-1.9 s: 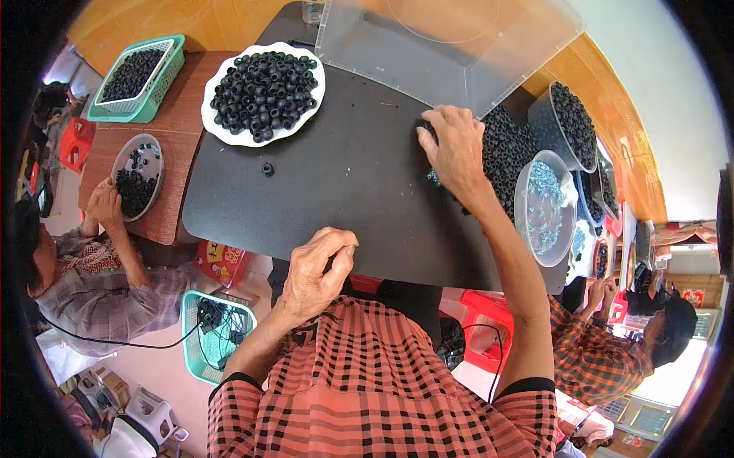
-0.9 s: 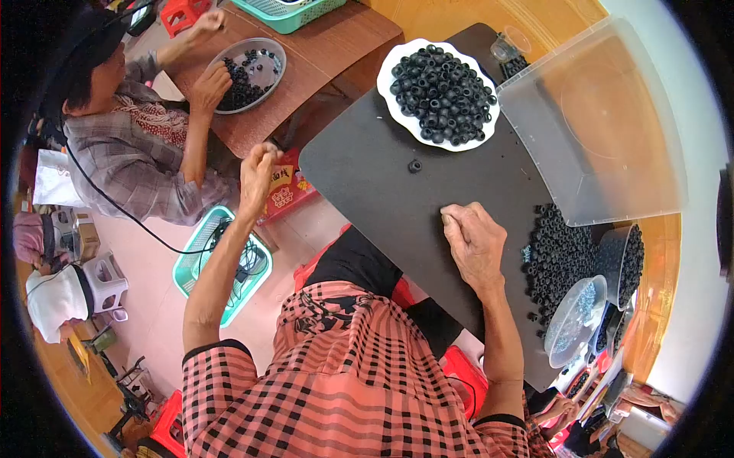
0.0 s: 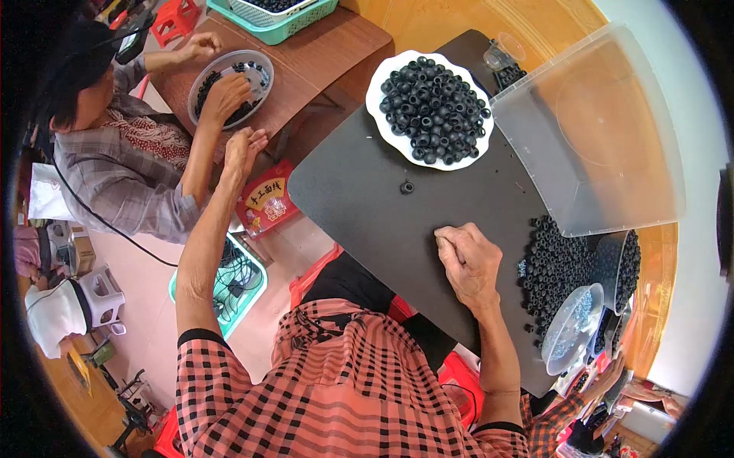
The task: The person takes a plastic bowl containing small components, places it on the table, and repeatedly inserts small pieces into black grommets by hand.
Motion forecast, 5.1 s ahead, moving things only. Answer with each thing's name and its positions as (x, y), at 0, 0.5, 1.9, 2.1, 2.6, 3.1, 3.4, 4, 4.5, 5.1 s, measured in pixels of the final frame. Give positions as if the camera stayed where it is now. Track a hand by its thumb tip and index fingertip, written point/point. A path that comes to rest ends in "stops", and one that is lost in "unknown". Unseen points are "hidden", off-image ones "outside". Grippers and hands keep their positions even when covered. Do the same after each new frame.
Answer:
clear plastic bowl of black grommets: (232, 89) (232, 89) (228, 72) (221, 78) (276, 46) (488, 126) (511, 136) (522, 145) (528, 149) (528, 146)
handful of black grommets: hidden hidden hidden hidden hidden hidden hidden (500, 195) (514, 200) (516, 189)
left hand: (247, 128)/(252, 129) (221, 120)/(223, 124) (203, 109)/(205, 109) (196, 118)/(199, 117) (177, 112)/(191, 99) (385, 155)/(407, 107) (439, 148)/(452, 120) (466, 142)/(474, 131) (480, 140)/(487, 131) (489, 137)/(493, 124)
right hand: (441, 240)/(442, 234) (441, 240)/(444, 234) (442, 242)/(444, 235) (442, 242)/(444, 235) (426, 269)/(441, 250) (445, 192)/(471, 108) (464, 195)/(480, 128) (490, 226)/(498, 182) (493, 226)/(500, 185) (509, 195)/(510, 183)

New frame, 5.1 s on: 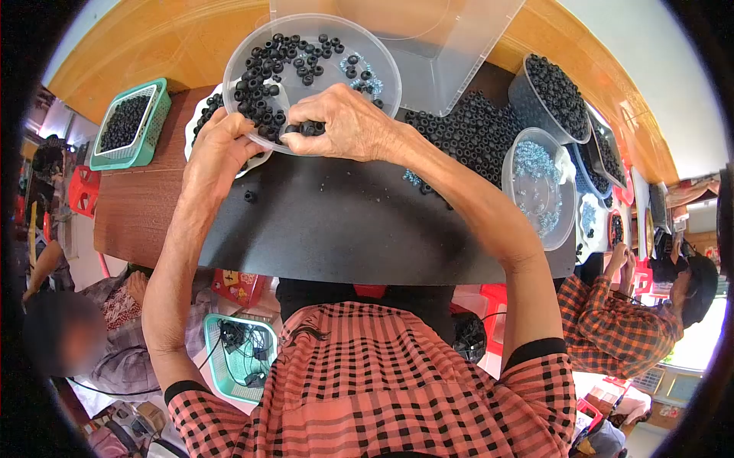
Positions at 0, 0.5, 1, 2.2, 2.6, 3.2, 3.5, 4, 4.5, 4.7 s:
clear plastic bowl of black grommets: (312, 84) (309, 78) (304, 81) (261, 102) (178, 145) (146, 202) (147, 208) (139, 214) (136, 220) (136, 220)
handful of black grommets: (305, 129) (332, 141) (362, 152) hidden hidden hidden hidden hidden hidden hidden
left hand: (247, 120)/(255, 104) (247, 107)/(255, 94) (247, 106)/(256, 92) (191, 149)/(200, 124) (139, 224)/(146, 198) (138, 264)/(138, 247) (141, 267)/(142, 257) (135, 263)/(143, 255) (153, 186)/(161, 175) (177, 130)/(186, 129)
right hand: (296, 142)/(300, 129) (319, 145)/(331, 131) (350, 155)/(357, 143) (285, 188)/(281, 175) (283, 189)/(281, 177) (302, 129)/(301, 102) (300, 127)/(302, 116) (285, 133)/(287, 121) (293, 97)/(293, 103) (289, 99)/(293, 107)

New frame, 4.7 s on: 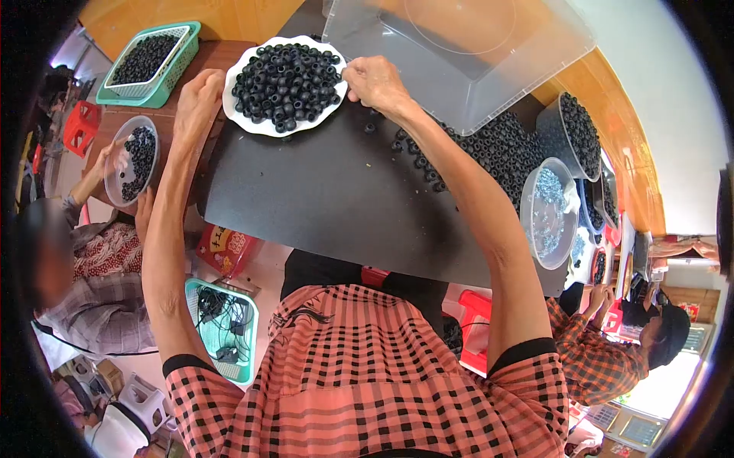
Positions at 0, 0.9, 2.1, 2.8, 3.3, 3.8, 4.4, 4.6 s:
white scalloped plate of black grommets: (286, 86) (329, 117) (292, 93) (293, 93) stops
left hand: (215, 72)/(223, 74) (264, 120)/(259, 118) (232, 95)/(233, 97) (228, 100)/(226, 95) (328, 198)/(336, 179) (372, 207)/(377, 193) stops
right hand: (347, 73)/(346, 82) (390, 101)/(388, 108) (356, 74)/(353, 81) (347, 177)/(345, 168) (383, 133)/(387, 115) (490, 117)/(508, 110) (515, 109)/(525, 103) (504, 124)/(508, 116)

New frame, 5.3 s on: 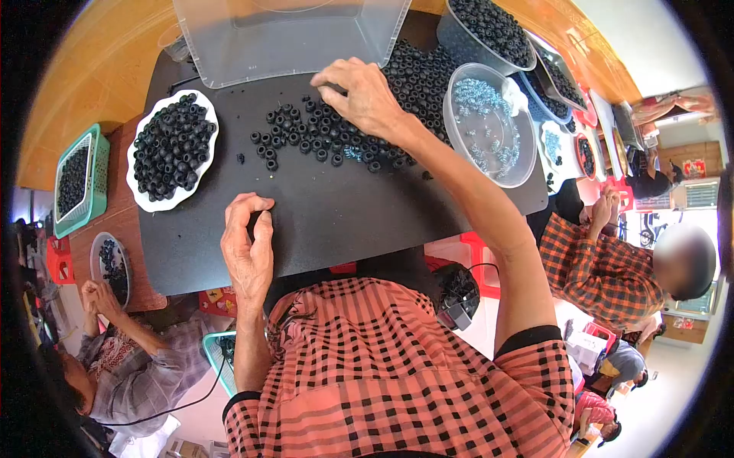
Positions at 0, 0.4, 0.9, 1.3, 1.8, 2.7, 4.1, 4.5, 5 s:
black grommet: hidden hidden hidden hidden hidden hidden (316, 110) (312, 171) (327, 177)
left hand: (263, 216)/(264, 205) (263, 216)/(265, 205) (271, 176)/(273, 166) (304, 102)/(310, 91) (327, 98)/(326, 92) (268, 171)/(278, 166) (291, 201)/(302, 202) (299, 171)/(309, 163) (321, 180)/(325, 166)
right hand: (324, 92)/(319, 82) (318, 90)/(311, 85) (319, 186)/(312, 179) (316, 201)/(314, 189) (320, 194)/(315, 185) (320, 179)/(314, 170) (315, 113)/(303, 96) (320, 178)/(307, 162) (342, 179)/(332, 170)

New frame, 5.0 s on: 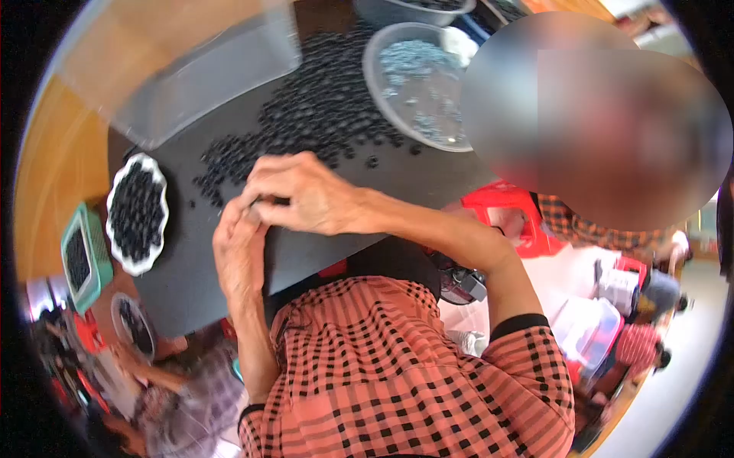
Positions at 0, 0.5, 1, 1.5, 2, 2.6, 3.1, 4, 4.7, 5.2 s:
black grommet: (253, 207) (264, 218) (271, 217) (270, 219) (270, 221) (264, 222) (257, 226) (242, 234) stops
small light blue insert: hidden hidden hidden hidden (443, 121) (271, 201) (252, 224) (242, 231) stops
left hand: (250, 211)/(256, 193) (260, 225)/(263, 209) (268, 222)/(269, 211) (268, 226)/(269, 215) (268, 226)/(272, 217) (262, 231)/(265, 214) (254, 226)/(259, 211) (239, 241)/(244, 231) (242, 239)/(246, 230) (241, 237)/(243, 224)
right hand: (263, 207)/(250, 201) (430, 83)/(428, 79) (457, 69)/(449, 68) (445, 116)/(435, 108) (450, 127)/(442, 116) (279, 194)/(270, 193) (265, 222)/(252, 219) (216, 147)/(207, 139) (208, 151)/(201, 148) (252, 203)/(242, 202)

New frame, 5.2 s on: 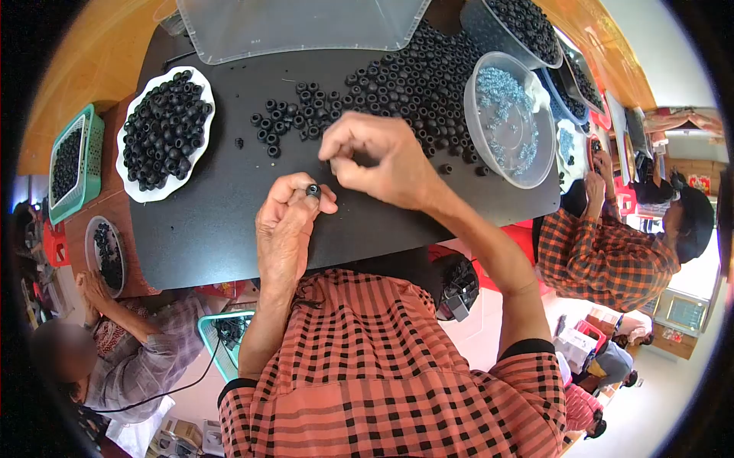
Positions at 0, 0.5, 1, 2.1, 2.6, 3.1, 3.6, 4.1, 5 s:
black grommet: (313, 191) (326, 191) (327, 192) (335, 186) (330, 186) (331, 182) (331, 183) (336, 186) (330, 188)
black grommet: (328, 164) (338, 187) hidden hidden hidden (340, 177) hidden hidden hidden
left hand: (308, 196)/(315, 182) (322, 197)/(326, 182) (324, 194)/(328, 187) (325, 190)/(340, 174) (325, 190)/(334, 181) (333, 189)/(334, 183) (322, 185)/(334, 174) (323, 185)/(336, 176) (306, 185)/(325, 171)
right hand: (338, 164)/(330, 159) (345, 189)/(338, 182) (341, 188)/(332, 181) (339, 195)/(333, 174) (342, 190)/(336, 174) (344, 184)/(338, 174) (339, 195)/(331, 169) (339, 191)/(330, 175) (340, 202)/(342, 187)

